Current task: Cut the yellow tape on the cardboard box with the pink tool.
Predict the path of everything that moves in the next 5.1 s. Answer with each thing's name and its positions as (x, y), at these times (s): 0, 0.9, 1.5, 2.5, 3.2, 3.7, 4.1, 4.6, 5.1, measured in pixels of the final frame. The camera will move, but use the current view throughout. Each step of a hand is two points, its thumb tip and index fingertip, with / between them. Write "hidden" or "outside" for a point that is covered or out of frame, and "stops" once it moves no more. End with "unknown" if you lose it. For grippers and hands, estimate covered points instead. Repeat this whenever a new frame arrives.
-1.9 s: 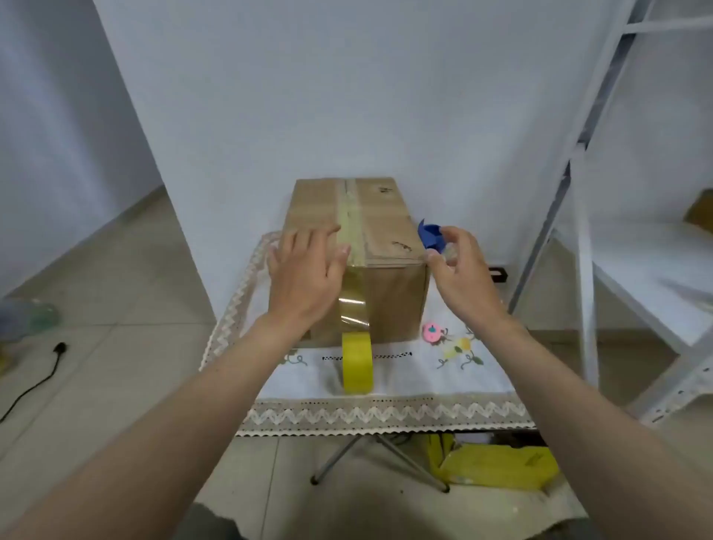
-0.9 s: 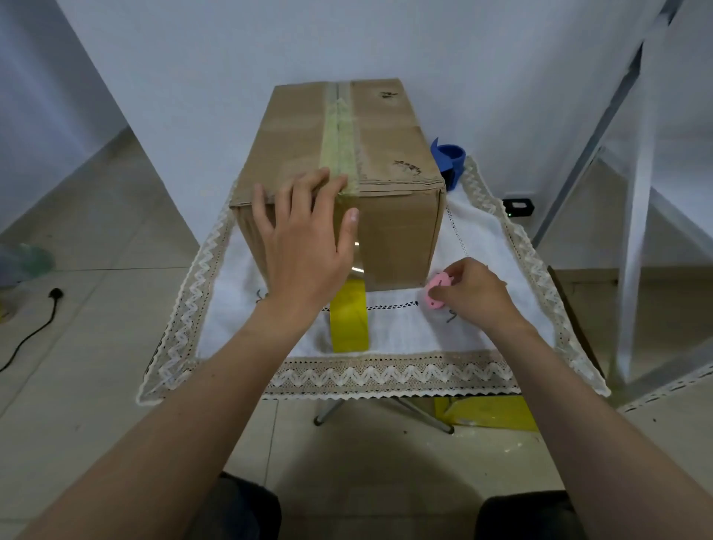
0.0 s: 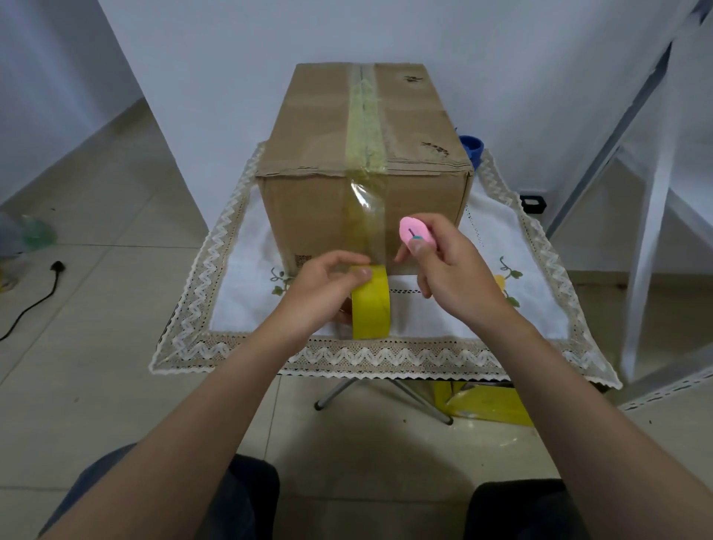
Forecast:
pink oval mini cutter: (417, 234) (385, 257) (373, 260) (362, 258) (368, 257) (382, 256) (398, 259) (441, 258) (474, 285)
left hand: (369, 266)/(374, 259) (379, 280)/(372, 264) (378, 286)/(361, 260) (381, 288)/(364, 264) stops
right hand: (415, 239)/(403, 229) (371, 264)/(383, 260) (362, 266)/(370, 261) (349, 261)/(369, 266) (355, 266)/(374, 267) (368, 266)/(382, 265) (385, 263)/(401, 269) (436, 258)/(437, 268) (469, 274)/(483, 288)

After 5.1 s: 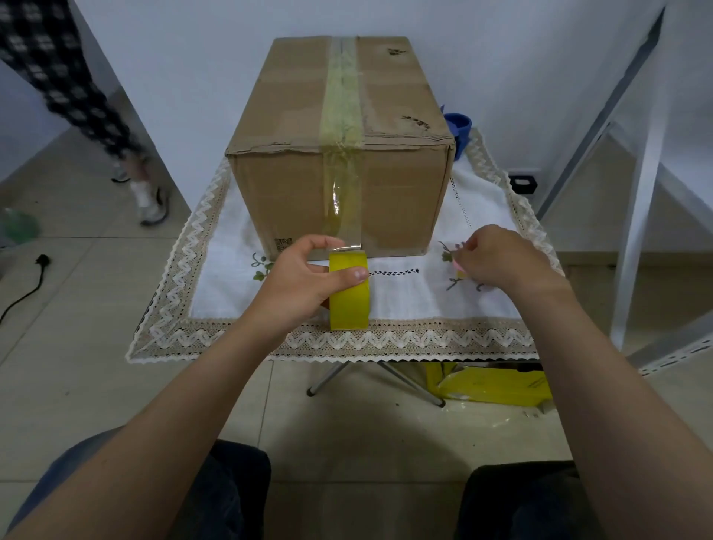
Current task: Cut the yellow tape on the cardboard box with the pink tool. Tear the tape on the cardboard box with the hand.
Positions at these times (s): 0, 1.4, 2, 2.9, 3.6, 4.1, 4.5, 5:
pink oval mini cutter: (459, 265) (474, 268) (474, 268) hidden hidden hidden hidden hidden
yellow tape roll: (349, 289) (470, 226) (494, 226) (500, 225) stops
left hand: (366, 267)/(346, 245) (339, 236)/(350, 242) stops
right hand: (455, 254)/(469, 268) (487, 201)/(489, 221) (483, 230)/(483, 231) (375, 165)/(379, 144) (326, 153)/(341, 132) (325, 139)/(356, 138) (316, 173)/(357, 145) (318, 159)/(358, 141)

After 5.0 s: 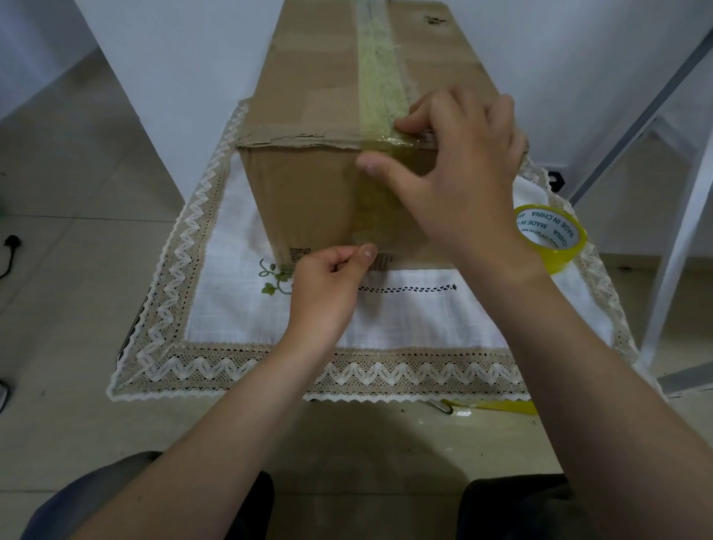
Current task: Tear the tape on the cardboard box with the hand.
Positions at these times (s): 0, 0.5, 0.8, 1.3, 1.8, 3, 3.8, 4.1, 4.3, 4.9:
right hand: (356, 156)/(405, 133) (376, 148)/(407, 139) (377, 166)/(407, 141) (378, 161)/(408, 139) (369, 175)/(408, 139) (410, 142)/(412, 140) (396, 183)/(416, 127) (401, 157)/(416, 128) (386, 175)/(415, 131) (363, 207)/(414, 136)

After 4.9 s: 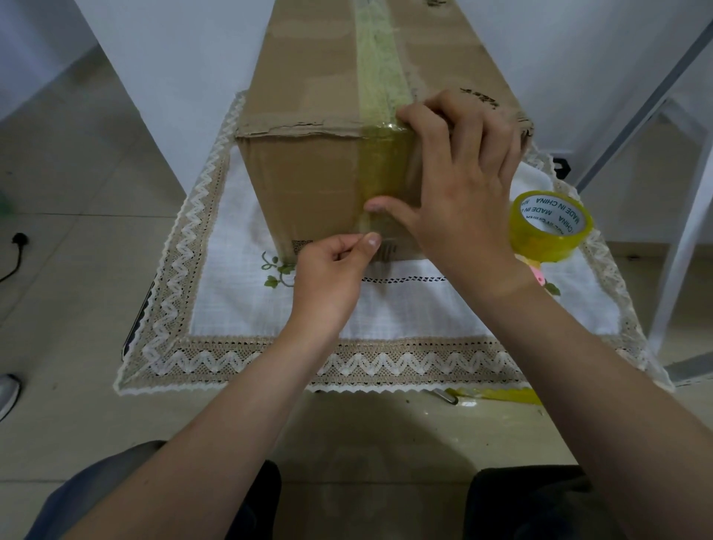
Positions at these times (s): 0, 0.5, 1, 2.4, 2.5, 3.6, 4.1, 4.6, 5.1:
right hand: (361, 194)/(413, 120) (356, 208)/(416, 121) (353, 208)/(420, 117) (383, 186)/(426, 107) (399, 177)/(426, 107) (402, 178)/(430, 113) (396, 155)/(431, 115) (385, 180)/(441, 127) (389, 173)/(442, 125)

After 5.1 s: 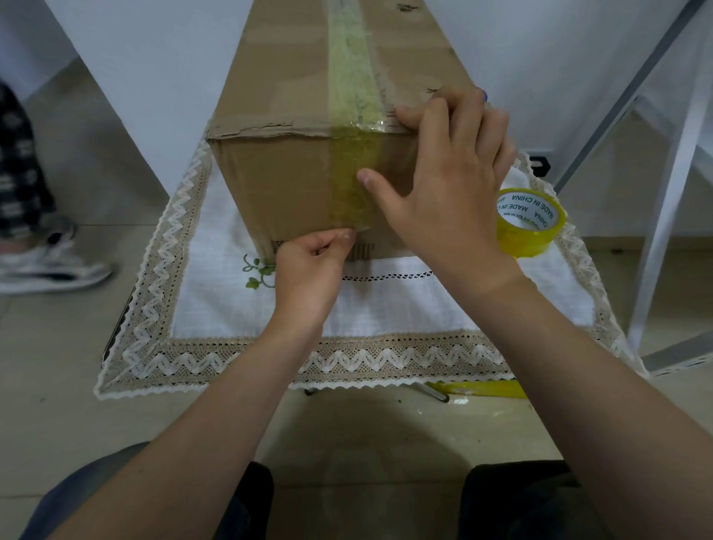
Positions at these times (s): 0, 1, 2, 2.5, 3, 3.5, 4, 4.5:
left hand: (347, 228)/(355, 226) (345, 229)/(354, 226) (333, 231)/(354, 251) (358, 108)/(353, 97) (352, 124)/(359, 92) (359, 145)/(361, 106) (372, 145)/(362, 104) (355, 114)/(362, 96)
right hand: (361, 173)/(411, 125) (336, 197)/(407, 117) (321, 213)/(408, 118) (366, 119)/(402, 109) (372, 115)/(398, 105) (323, 124)/(388, 110) (338, 123)/(391, 113) (368, 115)/(382, 108)

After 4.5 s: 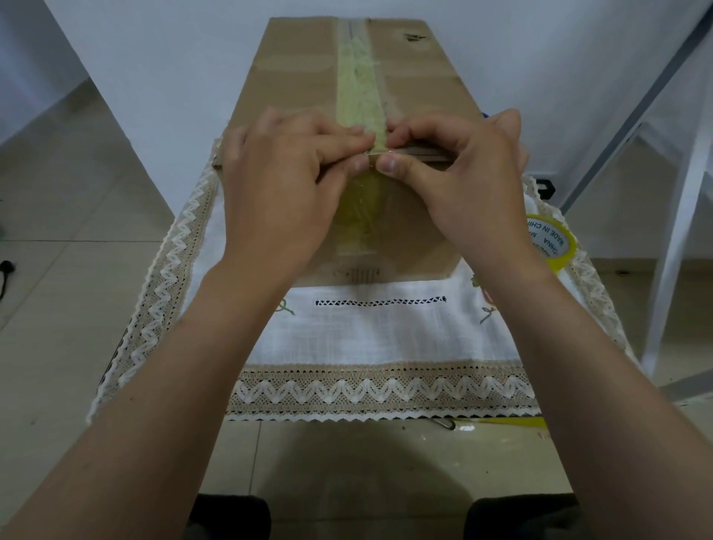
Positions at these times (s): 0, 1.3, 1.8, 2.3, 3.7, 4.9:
left hand: (368, 146)/(375, 127) (362, 158)/(372, 124) (372, 194)/(372, 129) (368, 240)/(360, 134) (381, 225)/(358, 139) (361, 162)/(369, 132)
right hand: (380, 146)/(394, 139) (375, 150)/(396, 138) (377, 185)/(386, 138) (376, 224)/(394, 134) (399, 206)/(390, 135) (383, 182)/(385, 137)

